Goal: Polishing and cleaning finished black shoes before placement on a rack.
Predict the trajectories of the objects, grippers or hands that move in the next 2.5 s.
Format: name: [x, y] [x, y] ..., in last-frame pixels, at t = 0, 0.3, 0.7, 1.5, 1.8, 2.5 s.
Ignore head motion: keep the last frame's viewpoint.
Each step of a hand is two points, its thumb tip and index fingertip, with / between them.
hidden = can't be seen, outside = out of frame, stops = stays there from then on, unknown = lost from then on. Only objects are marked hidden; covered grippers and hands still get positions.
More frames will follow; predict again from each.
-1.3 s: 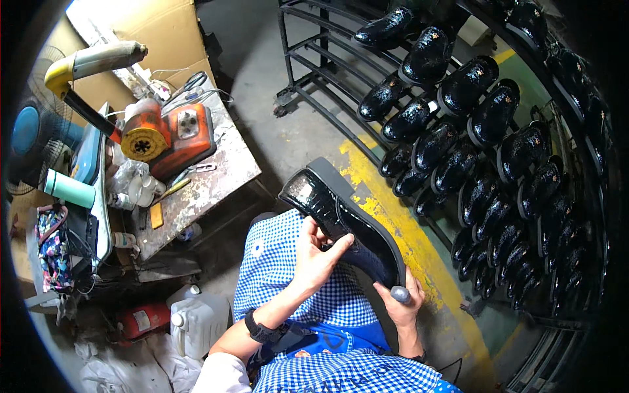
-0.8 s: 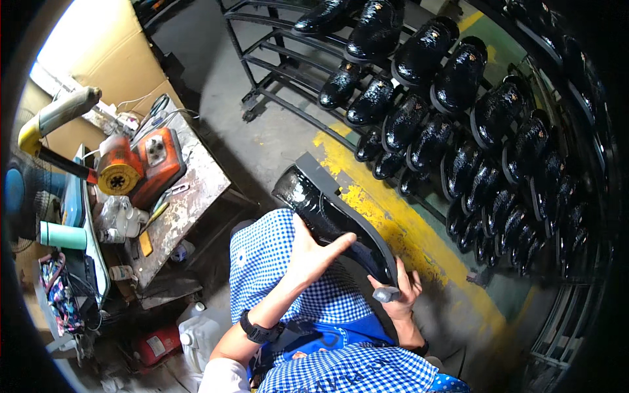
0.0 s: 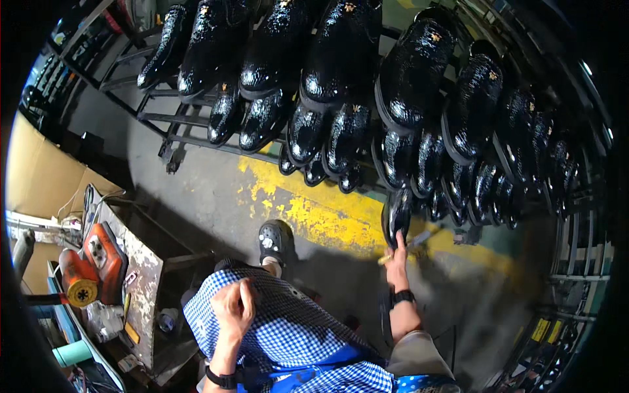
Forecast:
glossy black shoe: [396, 218] [377, 186] stops
small gray hand tool with yellow handle: [409, 247] [393, 209] [386, 253] [375, 258] [401, 253] hidden
left hand: [241, 284]/[246, 289] [239, 283]/[245, 275] outside outside/[419, 392] [406, 365]/[399, 346] [281, 284]/[270, 305]
right hand: [397, 235]/[392, 240] [380, 206]/[374, 211] [368, 259]/[369, 260] [358, 260]/[361, 263] [389, 251]/[388, 250] [427, 208]/[424, 211]

